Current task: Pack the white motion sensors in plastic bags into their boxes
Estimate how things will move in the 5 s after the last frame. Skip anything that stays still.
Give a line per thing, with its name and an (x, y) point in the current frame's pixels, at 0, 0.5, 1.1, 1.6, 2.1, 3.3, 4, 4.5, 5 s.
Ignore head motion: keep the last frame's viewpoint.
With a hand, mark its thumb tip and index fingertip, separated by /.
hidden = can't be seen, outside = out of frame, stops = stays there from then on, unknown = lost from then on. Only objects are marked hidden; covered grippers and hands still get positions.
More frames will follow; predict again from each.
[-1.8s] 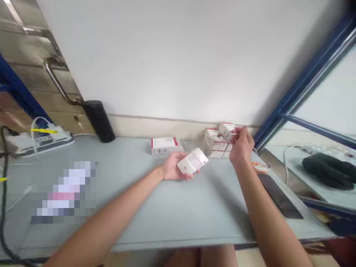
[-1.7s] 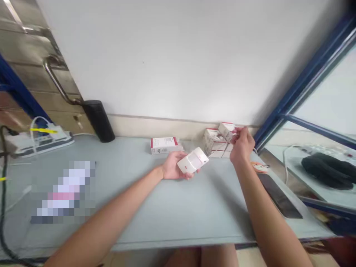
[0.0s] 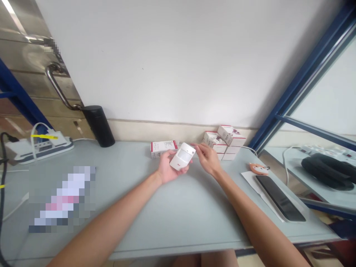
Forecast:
white motion sensor: (182, 156) (176, 151) (174, 151) (177, 151) (178, 150) (184, 153) (185, 154) (184, 153) (186, 148)
clear plastic bag: (193, 146) (196, 144) (194, 146) (190, 149) (191, 146) (192, 138) (188, 138) (187, 144) (187, 142)
left hand: (177, 151)/(188, 153) (172, 149)/(181, 147) (172, 145)/(179, 146) (183, 155)/(183, 150) (188, 156)/(179, 145) (191, 158)/(184, 146) (191, 159)/(186, 153) (186, 153)/(180, 148) (183, 154)/(182, 145)
right hand: (196, 148)/(191, 147) (202, 147)/(198, 144) (208, 146)/(200, 142) (192, 156)/(189, 145) (187, 156)/(183, 153) (197, 148)/(194, 146) (194, 150)/(191, 149) (192, 148)/(194, 145) (188, 152)/(188, 149)

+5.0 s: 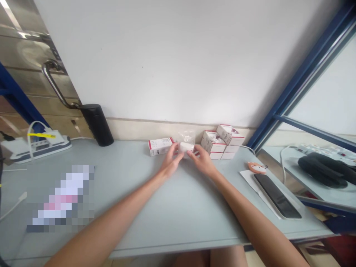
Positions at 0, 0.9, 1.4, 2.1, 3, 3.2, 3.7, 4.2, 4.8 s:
white motion sensor: (186, 148) (185, 149) (186, 150) (182, 148) (175, 144) (175, 143) (175, 144) (184, 148) (188, 148)
clear plastic bag: (187, 141) (185, 146) (186, 147) (181, 146) (175, 143) (175, 143) (173, 143) (182, 148) (188, 148)
left hand: (183, 153)/(182, 144) (187, 155)/(182, 147) (188, 156)/(185, 149) (183, 149)/(181, 146) (176, 144)/(176, 142) (175, 144)/(176, 141) (175, 145)/(175, 142) (184, 151)/(178, 140) (184, 154)/(182, 145)
right hand: (188, 151)/(188, 148) (184, 162)/(184, 153) (184, 161)/(184, 153) (187, 156)/(188, 148) (187, 150)/(188, 152) (193, 146)/(197, 148) (197, 142)/(198, 146) (194, 146)/(194, 145) (199, 145)/(198, 147)

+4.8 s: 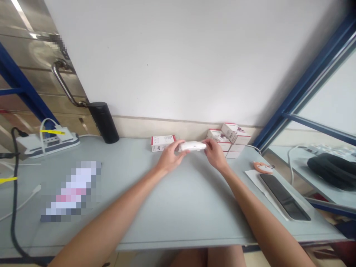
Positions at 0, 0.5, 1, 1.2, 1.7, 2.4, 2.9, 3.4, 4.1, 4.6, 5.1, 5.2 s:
white motion sensor: (192, 146) (191, 149) (190, 143) (185, 146) (183, 155) (199, 145) (203, 141) (206, 141) (193, 140) (192, 146) (192, 150) (191, 150)
clear plastic bag: (192, 146) (191, 148) (190, 143) (185, 146) (183, 154) (199, 144) (204, 140) (207, 140) (194, 139) hidden hidden hidden
white and red sensor box: (163, 142) (163, 142) (163, 142) (163, 142) (163, 142) (167, 143) (181, 152) (184, 155) (185, 149) (189, 157) (192, 152) (191, 151)
small white mounting bracket: hidden hidden hidden hidden hidden hidden hidden hidden hidden hidden (216, 138) (216, 129)
left hand: (188, 152)/(186, 143) (183, 143)/(188, 142) (180, 140)/(183, 148) (175, 137)/(180, 146) (180, 139)/(188, 144) (169, 150)/(169, 141) (185, 159)/(188, 153) (190, 161)/(192, 155) (193, 156)/(184, 135) (196, 157)/(184, 133) (197, 161)/(186, 148) (196, 159)/(186, 147)
right hand: (204, 143)/(202, 145) (202, 145)/(202, 151) (202, 142)/(202, 148) (195, 147)/(198, 149) (181, 173)/(184, 142) (190, 152)/(205, 131) (194, 146)/(211, 130) (198, 146)/(213, 134) (193, 147)/(198, 140) (209, 140)/(208, 135) (218, 137)/(215, 134) (219, 136)/(218, 131)

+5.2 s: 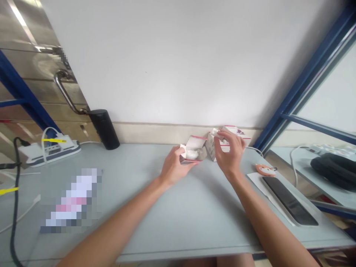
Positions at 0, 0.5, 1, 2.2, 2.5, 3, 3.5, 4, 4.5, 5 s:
white and red sensor box: (191, 156) (186, 155) (187, 153) (186, 157) (188, 159) (188, 158) (184, 152) (175, 160) (163, 145) (162, 143)
small white mounting bracket: (216, 133) (186, 152) (188, 151) (186, 150) (189, 150) hidden hidden hidden hidden hidden
left hand: (196, 163)/(186, 152) (191, 159)/(182, 149) (190, 158)/(187, 147) (193, 158)/(177, 142) (194, 159)/(186, 151) (192, 158)/(188, 147) (176, 146)/(173, 144) (162, 152)/(166, 147) (155, 146)/(156, 142) (171, 150)/(176, 147)
right hand: (218, 140)/(218, 134) (194, 155)/(188, 156) (224, 143)/(220, 136) (196, 150)/(199, 143) (199, 148)/(200, 142) (195, 153)/(192, 149) (187, 166)/(190, 143) (182, 173)/(172, 162) (166, 158)/(158, 152) (201, 150)/(197, 140)

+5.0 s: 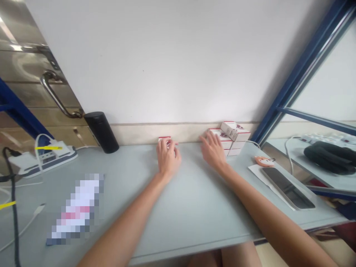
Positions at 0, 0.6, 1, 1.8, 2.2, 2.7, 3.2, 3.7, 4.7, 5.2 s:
white and red sensor box: (220, 138) (203, 135) (190, 147) (202, 157) (194, 152) (197, 151) (200, 153) (194, 153) (183, 155) (183, 155)
white motion sensor: hidden hidden hidden hidden hidden hidden hidden (224, 136) (202, 148) (209, 166)
clear plastic bag: hidden hidden hidden hidden hidden hidden hidden (225, 136) (205, 145) (221, 134)
left hand: (174, 149)/(179, 145) (193, 151)/(189, 147) (198, 156)/(184, 140) (205, 167)/(208, 161) (199, 159)/(196, 151) (195, 159)/(191, 150) (195, 164)/(201, 149) (191, 159)/(191, 144) (197, 148)/(199, 148) (210, 167)/(207, 161)
right hand: (204, 147)/(198, 137) (205, 144)/(204, 138) (200, 150)/(201, 135) (205, 140)/(200, 144) (201, 152)/(195, 149) (209, 146)/(202, 145) (212, 150)/(209, 150) (237, 130)/(235, 133) (217, 134)/(212, 137) (230, 129)/(236, 128)

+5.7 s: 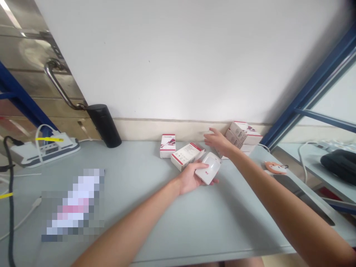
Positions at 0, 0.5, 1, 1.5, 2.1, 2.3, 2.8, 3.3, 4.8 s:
left hand: (210, 166)/(215, 162) (202, 157)/(213, 160) (201, 159)/(207, 156) (199, 158)/(206, 154) (198, 158)/(207, 155) (203, 160)/(214, 160) (207, 165)/(218, 166) (204, 165)/(215, 161) (200, 161)/(209, 157)
right hand: (203, 135)/(206, 129) (202, 138)/(193, 146) (223, 134)/(213, 142) (213, 146)/(218, 156) (213, 146)/(216, 156) (229, 135)/(229, 143) (270, 125)/(260, 133) (265, 127)/(249, 131) (201, 140)/(202, 142)

